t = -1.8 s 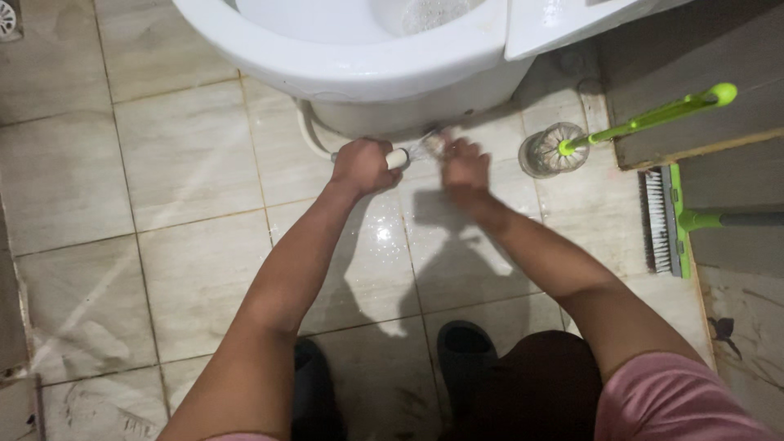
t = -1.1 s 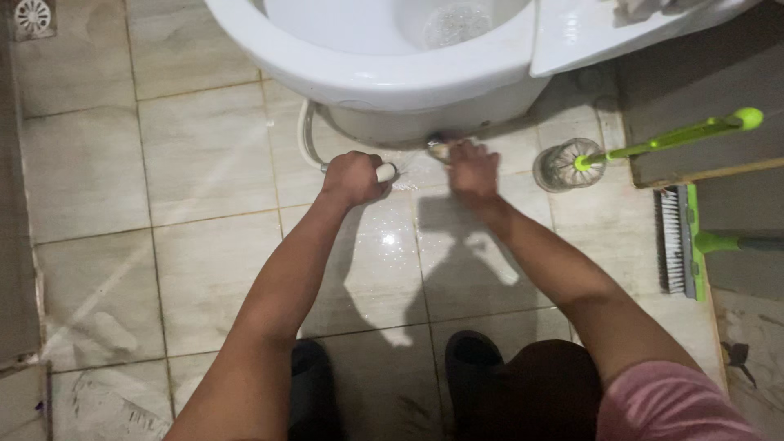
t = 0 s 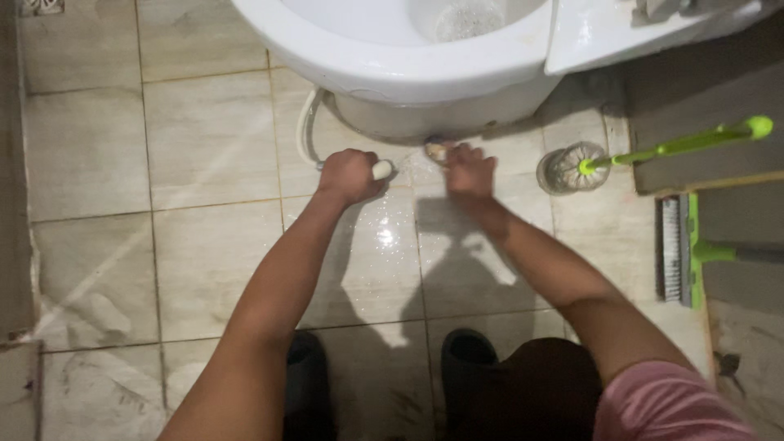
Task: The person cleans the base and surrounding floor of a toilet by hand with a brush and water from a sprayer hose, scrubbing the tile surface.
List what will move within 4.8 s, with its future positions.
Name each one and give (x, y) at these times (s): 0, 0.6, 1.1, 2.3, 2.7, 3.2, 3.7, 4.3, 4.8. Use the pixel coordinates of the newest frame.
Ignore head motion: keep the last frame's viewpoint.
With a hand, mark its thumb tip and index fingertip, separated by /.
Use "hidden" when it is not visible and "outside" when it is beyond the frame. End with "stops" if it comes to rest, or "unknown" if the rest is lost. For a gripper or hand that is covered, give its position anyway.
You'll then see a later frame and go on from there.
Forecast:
white handheld sprayer with hose: (380, 170) (309, 193) (295, 188) (287, 183) (290, 175) (280, 129) (236, 108) (240, 105) (225, 132)
small worn hand scrub brush: (439, 153) (394, 168) (323, 149) (407, 158) (406, 165) (386, 156) (343, 161) (336, 152) (313, 145)
left hand: (383, 182)/(372, 175) (308, 206)/(301, 199) (301, 199)/(289, 194) (292, 198)/(282, 191) (297, 189)/(285, 182) (297, 150)/(288, 136) (245, 117)/(225, 105) (245, 119)/(227, 97) (222, 150)/(208, 135)
right hand: (450, 169)/(452, 147) (404, 190)/(403, 154) (333, 172)/(329, 137) (418, 181)/(419, 147) (420, 193)/(420, 155) (396, 181)/(401, 141) (350, 185)/(360, 146) (338, 178)/(355, 144) (311, 171)/(330, 140)

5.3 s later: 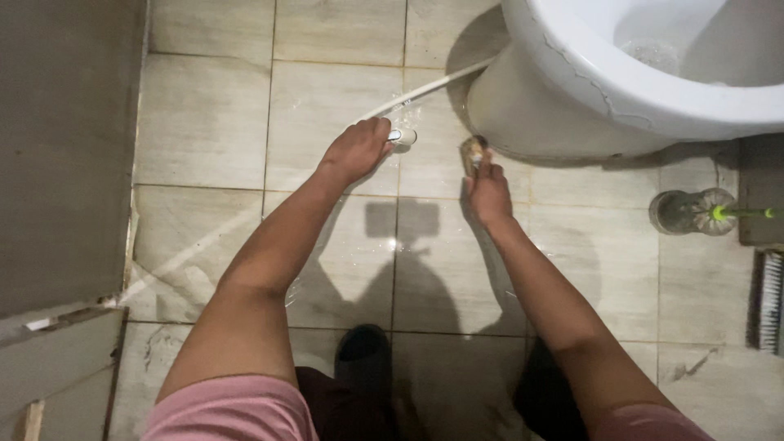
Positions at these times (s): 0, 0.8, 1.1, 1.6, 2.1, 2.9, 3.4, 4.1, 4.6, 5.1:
white handheld sprayer with hose: (401, 136) (440, 144) (436, 145) (422, 162) (400, 140) (389, 165) (387, 167) (389, 163) (432, 168) (426, 176)
small worn hand scrub brush: (474, 154) (462, 149) (463, 147) (456, 136) (457, 135) (442, 140) (448, 144) (444, 139) (431, 193) (450, 169)
left hand: (390, 148)/(380, 134) (435, 144)/(425, 141) (427, 143)/(425, 143) (419, 160)/(401, 169) (398, 147)/(380, 139) (385, 172)/(367, 164) (383, 171)/(365, 166) (380, 165)/(366, 161) (422, 167)/(409, 168) (422, 177)/(406, 173)
right hand: (468, 179)/(492, 150) (460, 176)/(479, 147) (463, 172)/(483, 141) (455, 163)/(476, 136) (454, 164)/(476, 132) (439, 164)/(459, 136) (444, 169)/(466, 140) (439, 165)/(461, 135) (436, 214)/(445, 185) (447, 200)/(467, 166)

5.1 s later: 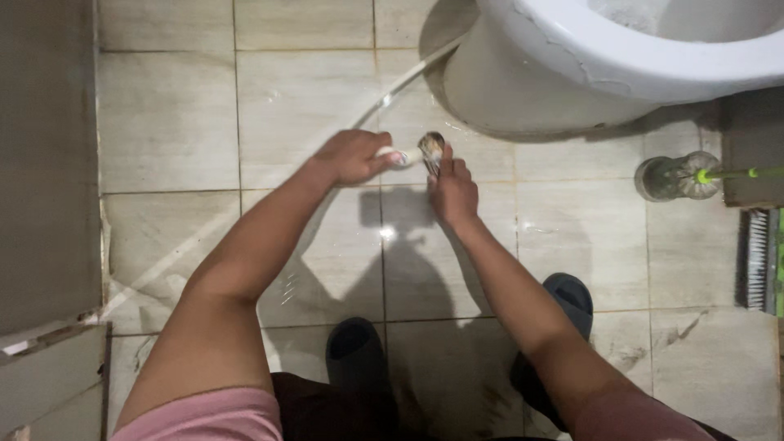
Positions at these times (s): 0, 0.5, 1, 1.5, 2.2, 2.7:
white handheld sprayer with hose: (404, 157) (412, 141) (430, 144) (435, 138) (457, 160) (459, 157)
small worn hand scrub brush: (432, 148) (455, 122) (477, 152) (444, 123) (447, 133) (497, 157)
left hand: (399, 158)/(384, 154) (404, 142)/(387, 142) (422, 145)/(405, 144) (428, 140)/(414, 137) (450, 170)/(439, 156) (451, 168)/(435, 155)
right hand: (430, 181)/(450, 144) (457, 146)/(469, 112) (483, 178)/(490, 148) (450, 151)/(455, 117) (461, 155)/(457, 127) (505, 177)/(507, 152)

